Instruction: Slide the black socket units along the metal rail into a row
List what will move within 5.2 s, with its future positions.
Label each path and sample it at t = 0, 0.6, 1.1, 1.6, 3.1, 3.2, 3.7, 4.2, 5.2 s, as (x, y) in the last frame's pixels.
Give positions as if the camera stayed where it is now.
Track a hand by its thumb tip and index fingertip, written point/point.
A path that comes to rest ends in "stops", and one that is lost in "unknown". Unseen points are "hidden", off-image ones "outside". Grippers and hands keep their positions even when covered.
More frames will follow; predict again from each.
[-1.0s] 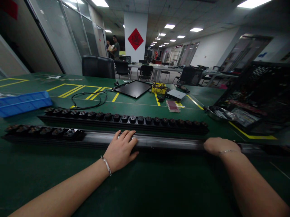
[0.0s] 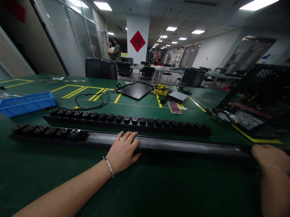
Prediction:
black socket unit: (83, 135) (83, 135) (89, 136) (95, 137) (132, 141) (133, 141) (138, 141) (144, 141) (158, 143)
left hand: (139, 152)/(139, 143) (113, 134)/(115, 127) (85, 133)/(86, 136) (96, 135)/(98, 136) (132, 152)/(129, 132) (133, 155)/(130, 134) (135, 154)/(138, 134) (133, 152)/(140, 138) (134, 151)/(140, 136)
right hand: (259, 144)/(260, 149) (147, 154)/(142, 143) (148, 153)/(143, 143) (148, 153)/(143, 143) (149, 154)/(140, 142) (149, 154)/(139, 142) (146, 156)/(135, 146) (149, 155)/(139, 146) (160, 149)/(155, 149)

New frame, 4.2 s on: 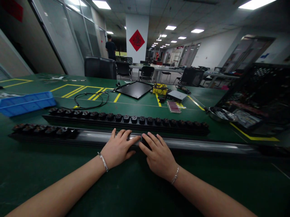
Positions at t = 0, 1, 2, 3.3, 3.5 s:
black socket unit: (143, 139) (157, 141) (194, 144) (234, 148) (237, 148)
right hand: (148, 153)/(139, 144) (159, 147)/(154, 147) (196, 145)/(196, 150) unknown

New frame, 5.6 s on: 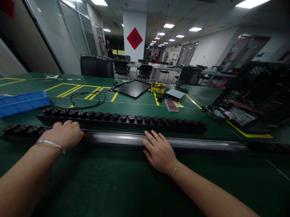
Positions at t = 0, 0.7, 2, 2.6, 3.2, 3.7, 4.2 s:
black socket unit: hidden (91, 136) (121, 138) (141, 138) (142, 138) (158, 141) (180, 142)
left hand: (83, 131)/(77, 131) (89, 132)/(87, 134) (116, 153)/(118, 133) (127, 150)/(135, 134) (129, 150)/(138, 135) stops

